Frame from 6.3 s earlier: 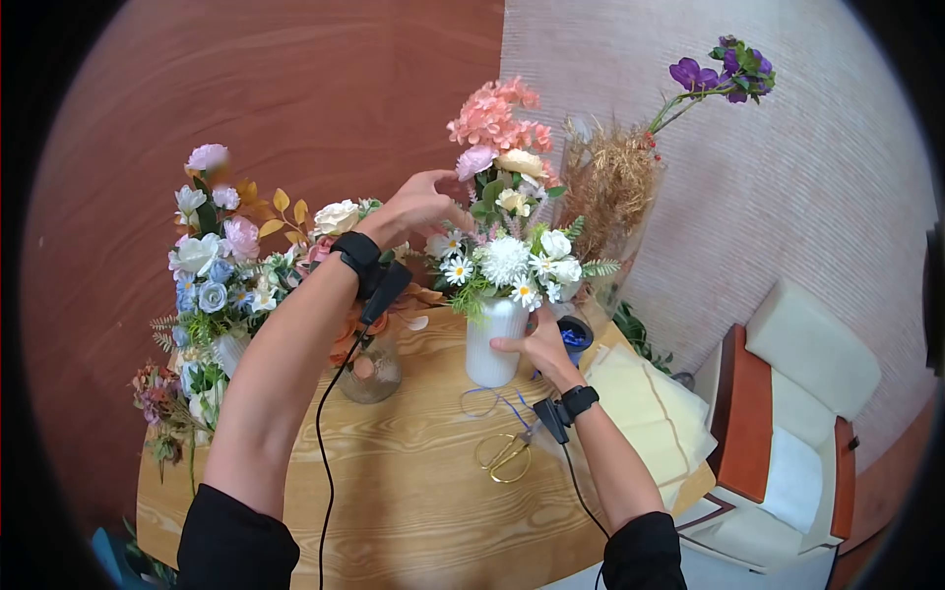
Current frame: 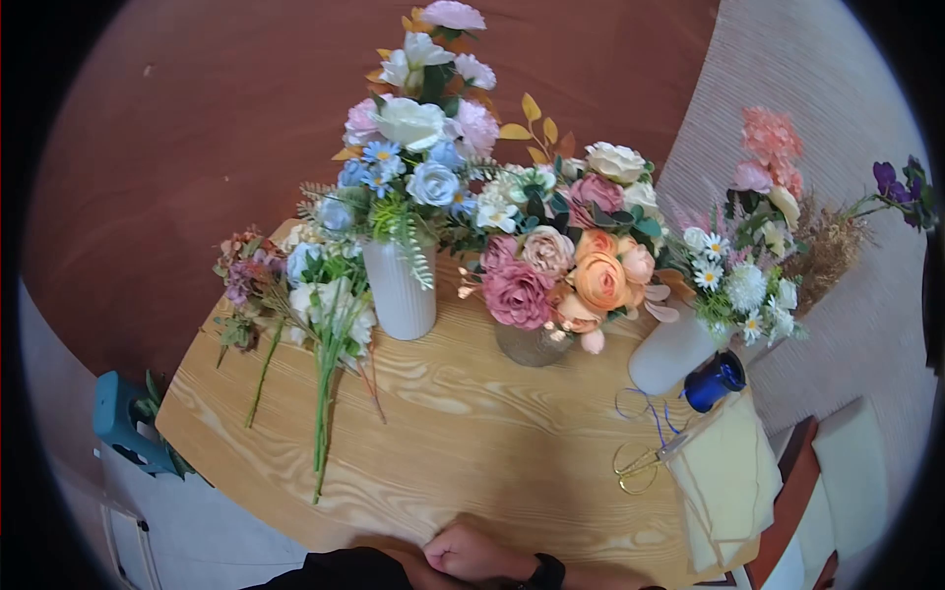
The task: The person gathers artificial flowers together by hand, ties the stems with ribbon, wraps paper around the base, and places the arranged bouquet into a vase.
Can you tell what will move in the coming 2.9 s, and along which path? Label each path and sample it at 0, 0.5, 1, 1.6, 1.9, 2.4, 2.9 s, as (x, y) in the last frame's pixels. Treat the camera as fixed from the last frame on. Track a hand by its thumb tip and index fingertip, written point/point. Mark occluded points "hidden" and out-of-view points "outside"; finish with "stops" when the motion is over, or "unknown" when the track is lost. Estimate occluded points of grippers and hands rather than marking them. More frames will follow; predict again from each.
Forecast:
right hand: (441, 560)/(443, 563) (441, 562)/(446, 566) (454, 547)/(458, 550) (480, 537)/(486, 538) (475, 522)/(476, 521) (538, 363)/(593, 326) (524, 318)/(542, 286)

